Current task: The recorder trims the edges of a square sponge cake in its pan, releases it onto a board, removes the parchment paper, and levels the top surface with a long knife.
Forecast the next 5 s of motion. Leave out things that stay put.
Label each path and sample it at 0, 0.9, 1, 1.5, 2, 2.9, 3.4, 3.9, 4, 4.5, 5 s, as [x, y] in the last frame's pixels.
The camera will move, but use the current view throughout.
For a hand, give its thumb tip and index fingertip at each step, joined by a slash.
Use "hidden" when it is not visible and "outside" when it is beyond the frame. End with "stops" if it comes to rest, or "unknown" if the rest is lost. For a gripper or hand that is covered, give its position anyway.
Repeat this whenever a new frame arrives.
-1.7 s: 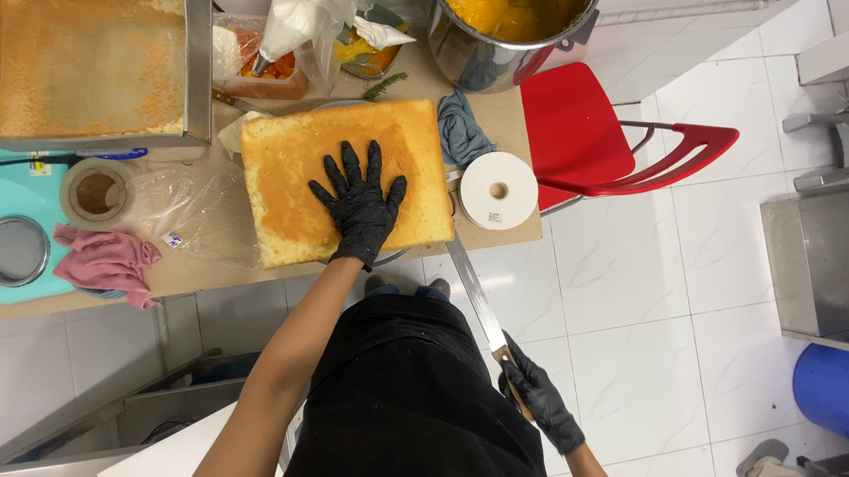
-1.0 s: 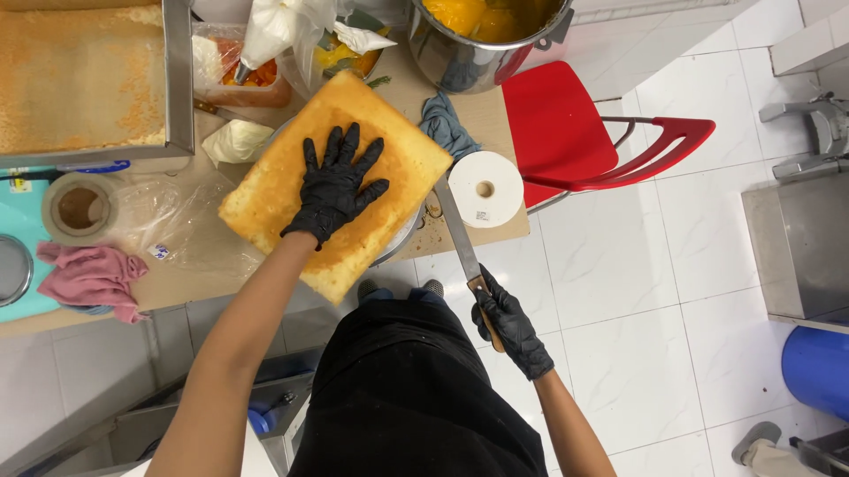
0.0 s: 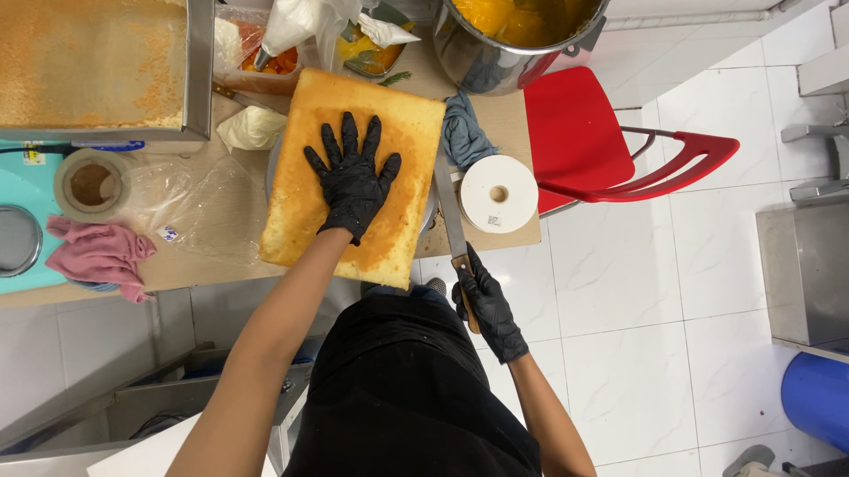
long knife with wooden handle: [456, 241] [459, 273] [462, 273] [461, 276] [463, 318] [475, 331] [474, 333] [471, 328] [470, 328] [479, 341] [483, 331]
left hand: [396, 159]/[373, 120] [398, 170]/[382, 125] [393, 187]/[383, 140] [396, 198]/[389, 148] [397, 199]/[390, 149] [398, 193]/[386, 144] [398, 188]/[382, 140] [399, 184]/[379, 137] [398, 182]/[378, 136] [400, 178]/[376, 132] [400, 168]/[369, 128]
right hand: [460, 269]/[461, 243] [469, 314]/[469, 288] [472, 314]/[471, 287] [473, 320]/[471, 290] [479, 361]/[478, 332] [501, 372]/[494, 345] [500, 378]/[493, 351] [490, 366]/[484, 344] [491, 368]/[485, 346] [498, 375]/[493, 354] [499, 364]/[491, 341]

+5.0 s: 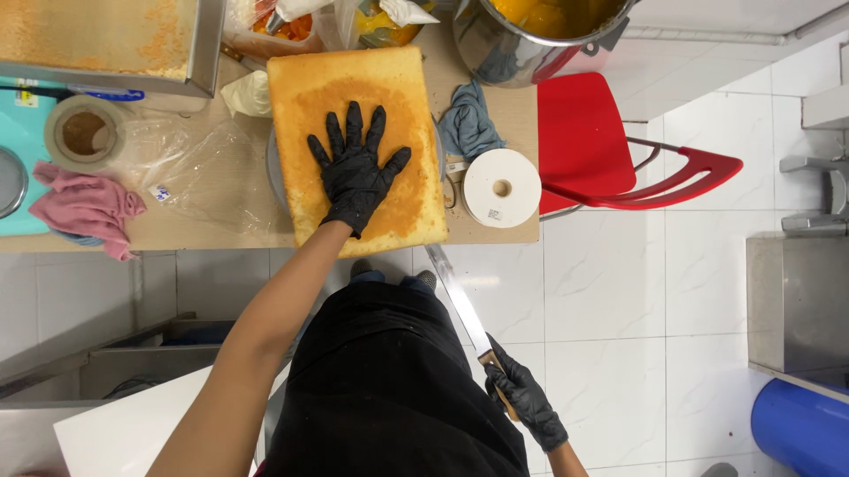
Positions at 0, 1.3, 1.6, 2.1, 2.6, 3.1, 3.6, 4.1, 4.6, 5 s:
long knife with wooden handle: [474, 329] [476, 295] [468, 290] [464, 301] [464, 313] [468, 311] [491, 311] [489, 310] [472, 293] [463, 284]
left hand: [408, 154]/[381, 109] [408, 163]/[398, 117] [409, 160]/[397, 115] [406, 154]/[392, 110] [406, 146]/[385, 106] [397, 135]/[368, 96] [396, 150]/[393, 107] [398, 148]/[393, 106] [397, 144]/[387, 100] [396, 140]/[381, 96]
right hand: [486, 363]/[481, 339] [488, 325]/[478, 309] [474, 316]/[470, 287] [469, 325]/[471, 294] [468, 340]/[471, 307] [470, 328]/[468, 297] [511, 344]/[501, 320] [507, 341]/[499, 315] [485, 322]/[479, 296] [475, 314]/[470, 290]

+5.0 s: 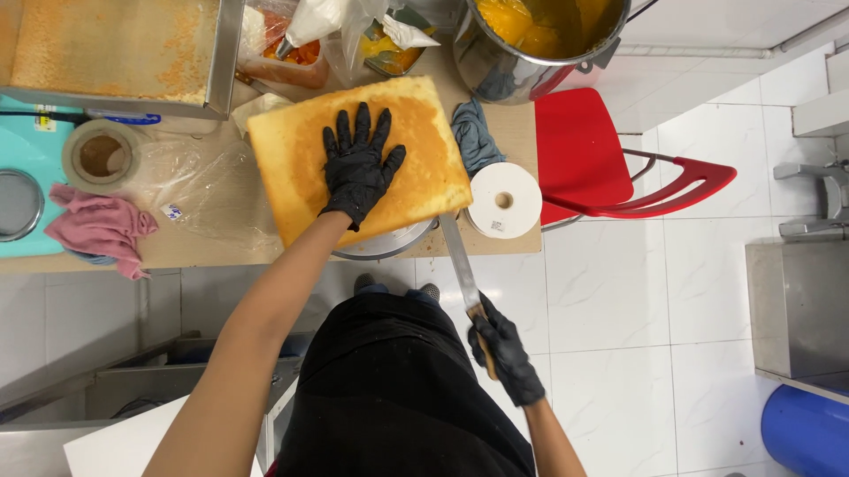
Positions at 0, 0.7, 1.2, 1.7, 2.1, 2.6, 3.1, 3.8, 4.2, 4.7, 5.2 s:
rectangular sponge cake: [359, 162] [357, 158] [350, 160] [358, 165] [359, 166] [359, 166] [362, 173] [368, 168] [370, 166] [372, 175] [372, 175]
long knife with wooden handle: [468, 291] [413, 284] [394, 288] [397, 278] [353, 278] hidden hidden outside [348, 442] [369, 440] outside
left hand: [401, 153]/[386, 113] [398, 139]/[367, 102] [322, 267]/[363, 194] [340, 270]/[378, 208] [371, 270]/[391, 202] [371, 269]/[392, 200] [368, 254]/[375, 174] [319, 146]/[303, 130] [317, 148]/[307, 131] [278, 161]/[293, 155] [315, 254]/[339, 259]
right hand: [481, 321]/[475, 297] [450, 293]/[450, 268] [459, 283]/[452, 261] [459, 270]/[455, 249] [453, 265]/[450, 241] [460, 305]/[455, 278] [477, 314]/[466, 296] [482, 310]/[472, 290] [474, 304]/[466, 285] [514, 297]/[491, 295] [542, 274]/[502, 279]

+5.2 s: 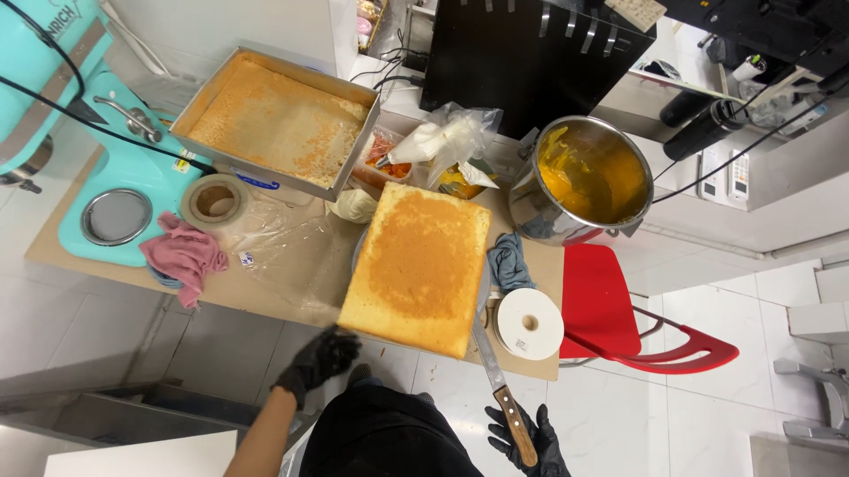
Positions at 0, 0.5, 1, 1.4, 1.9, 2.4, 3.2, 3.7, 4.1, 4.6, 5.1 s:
left hand: [335, 328]/[354, 339] [364, 388]/[356, 391] [329, 328]/[333, 319] [335, 311]/[334, 289] [412, 347]/[422, 353] [415, 310]/[427, 351] [411, 301]/[437, 345] [423, 319]/[448, 343] [416, 315]/[448, 326] [425, 322]/[450, 328] [437, 330]/[460, 330]
right hand: [542, 402]/[502, 398] [448, 421]/[443, 420] [449, 422]/[449, 414] [423, 407]/[420, 401] [424, 363]/[413, 332] [420, 351]/[414, 334] [420, 359]/[413, 337] [416, 354]/[419, 341] [440, 333]/[425, 332] [445, 333]/[427, 328] [432, 340]/[423, 335]

